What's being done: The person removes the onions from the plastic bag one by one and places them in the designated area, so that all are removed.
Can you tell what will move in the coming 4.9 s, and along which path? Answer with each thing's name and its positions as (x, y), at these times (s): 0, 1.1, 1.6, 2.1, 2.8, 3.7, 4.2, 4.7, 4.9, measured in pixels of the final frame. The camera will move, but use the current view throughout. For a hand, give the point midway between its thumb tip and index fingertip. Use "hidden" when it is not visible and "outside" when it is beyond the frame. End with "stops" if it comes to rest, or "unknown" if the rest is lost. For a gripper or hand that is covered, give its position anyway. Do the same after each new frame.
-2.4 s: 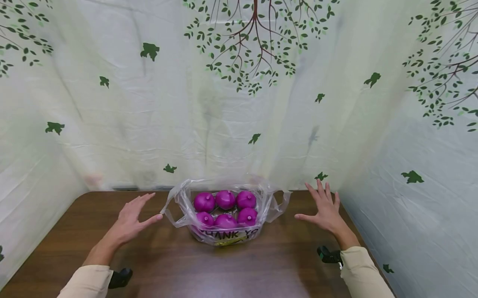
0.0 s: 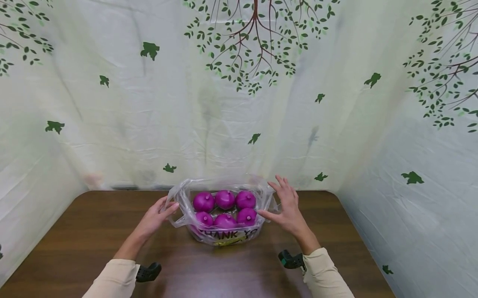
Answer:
right hand: (256, 196) (235, 202) (232, 205) (230, 206) (234, 205) (237, 210) (237, 213) stops

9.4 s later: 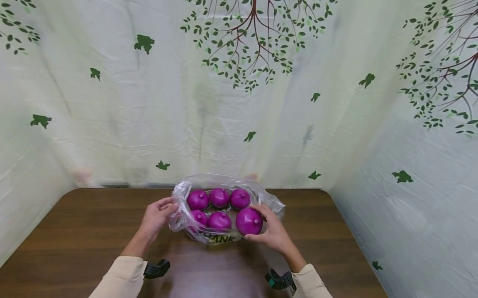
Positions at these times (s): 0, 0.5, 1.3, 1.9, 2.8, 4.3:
purple onion: (249, 222) (256, 232) (275, 243) (288, 245) (291, 236) (289, 236)
right hand: (240, 221) (247, 231) (266, 241) (280, 243) (283, 234) (283, 233)

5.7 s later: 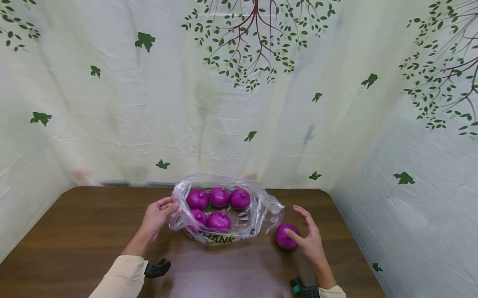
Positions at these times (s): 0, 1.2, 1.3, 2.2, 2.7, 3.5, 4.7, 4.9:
right hand: (283, 218) (251, 219) (248, 219) (228, 214) (219, 213) (211, 217) stops

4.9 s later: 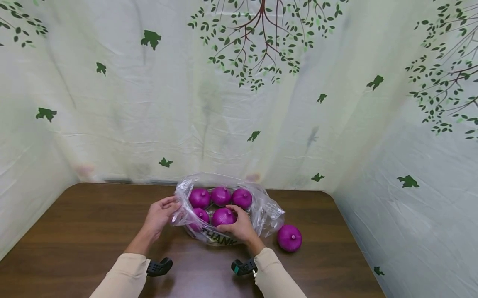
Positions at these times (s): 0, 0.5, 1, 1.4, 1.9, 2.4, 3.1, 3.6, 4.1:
purple onion: (224, 219) (227, 217) (231, 216) (234, 217) (239, 217) (243, 217) (253, 219) (259, 221) (269, 224)
right hand: (215, 216) (219, 215) (223, 214) (226, 215) (230, 213) (234, 214) (244, 216) (250, 218) (260, 221)

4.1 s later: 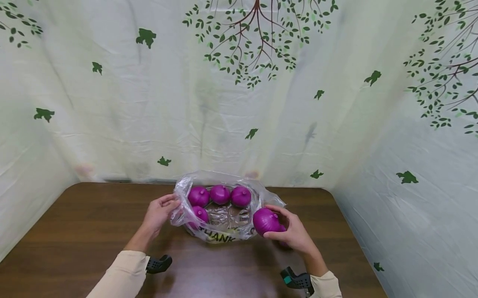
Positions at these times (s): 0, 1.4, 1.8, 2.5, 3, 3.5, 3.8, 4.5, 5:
purple onion: (266, 222) (301, 228) (307, 228) (312, 225) (313, 228) (313, 232) stops
right hand: (258, 219) (294, 226) (301, 225) (304, 221) (305, 224) (306, 229) stops

